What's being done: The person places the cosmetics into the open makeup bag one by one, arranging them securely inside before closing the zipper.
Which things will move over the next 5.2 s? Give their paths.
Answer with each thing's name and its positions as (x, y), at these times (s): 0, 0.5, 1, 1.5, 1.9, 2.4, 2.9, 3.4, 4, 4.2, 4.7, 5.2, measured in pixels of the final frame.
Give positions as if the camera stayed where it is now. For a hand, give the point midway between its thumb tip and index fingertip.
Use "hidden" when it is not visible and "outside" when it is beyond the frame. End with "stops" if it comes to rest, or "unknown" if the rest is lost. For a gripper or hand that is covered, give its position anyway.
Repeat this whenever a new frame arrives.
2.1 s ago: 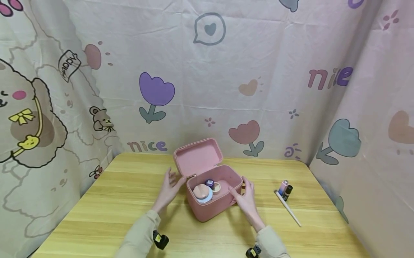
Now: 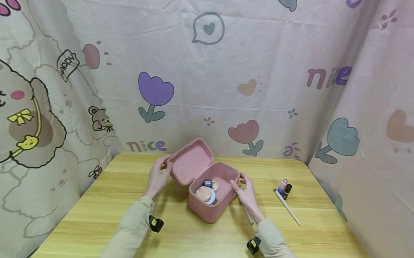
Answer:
pink makeup brush: (248, 215) (248, 215) (248, 215) (248, 215) (248, 215) (248, 215) (248, 215) (248, 215) (246, 207) (246, 207) (246, 203) (246, 191)
left hand: (166, 160) (165, 168) (165, 175) (163, 170) (164, 163) (166, 165) (166, 167) stops
right hand: (232, 178) (230, 182) (229, 181) (229, 180) (228, 180) (229, 179) (246, 175) (244, 197) (240, 205) (240, 205) (241, 200) (242, 186)

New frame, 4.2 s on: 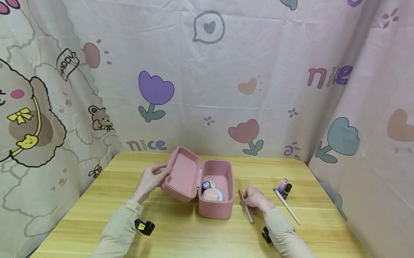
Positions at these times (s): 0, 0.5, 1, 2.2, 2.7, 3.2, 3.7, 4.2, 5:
pink makeup brush: (246, 206) (246, 202) (246, 190) (227, 161) (221, 171) (221, 176) (219, 187) stops
right hand: (240, 205) (241, 199) (242, 185) (222, 157) (215, 167) (214, 172) (216, 170) (221, 165) (252, 179)

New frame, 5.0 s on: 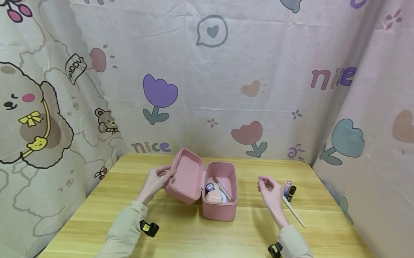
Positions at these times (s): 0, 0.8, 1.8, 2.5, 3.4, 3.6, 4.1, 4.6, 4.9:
white makeup brush: (292, 209) (292, 209) (289, 206) (284, 205) (272, 189) (269, 185) (264, 165) (247, 159) (235, 159)
right hand: (256, 181) (290, 206) (287, 209) (284, 209) (270, 187) (267, 182) (262, 163) (243, 155) (231, 157)

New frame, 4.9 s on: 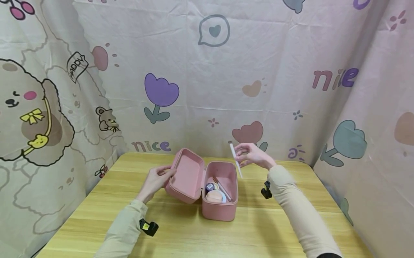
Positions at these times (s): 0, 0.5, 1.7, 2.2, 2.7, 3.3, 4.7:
white makeup brush: (235, 159) (225, 168) (221, 189) stops
right hand: (231, 157) (220, 165) (224, 169) (230, 167) (240, 172) (273, 174) (285, 181)

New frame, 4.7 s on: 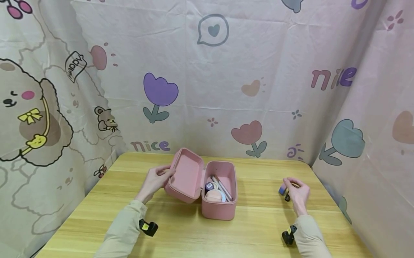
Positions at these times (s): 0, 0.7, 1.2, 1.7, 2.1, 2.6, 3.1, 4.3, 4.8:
pink and blue lipstick: (283, 187) (272, 172) (255, 163) (237, 158) (225, 164) (224, 172) stops
right hand: (284, 180) (271, 164) (254, 155) (235, 149) (222, 155) (217, 165) (218, 170) (248, 162) (276, 163)

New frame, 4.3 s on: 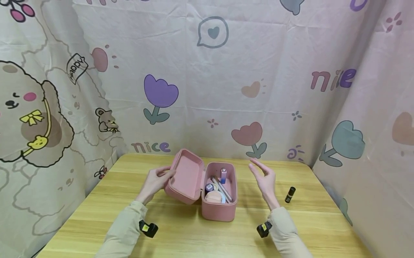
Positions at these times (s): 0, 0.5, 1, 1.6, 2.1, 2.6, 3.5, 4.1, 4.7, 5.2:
black cosmetic tube: (290, 194) (290, 194) (290, 194) (290, 195) (290, 196) (290, 194) (261, 172) (241, 162) (232, 168) (230, 177)
right hand: (248, 163) (276, 164) (298, 174) (288, 187) (288, 189) (289, 186) (259, 164) (238, 154) (227, 160) (224, 169)

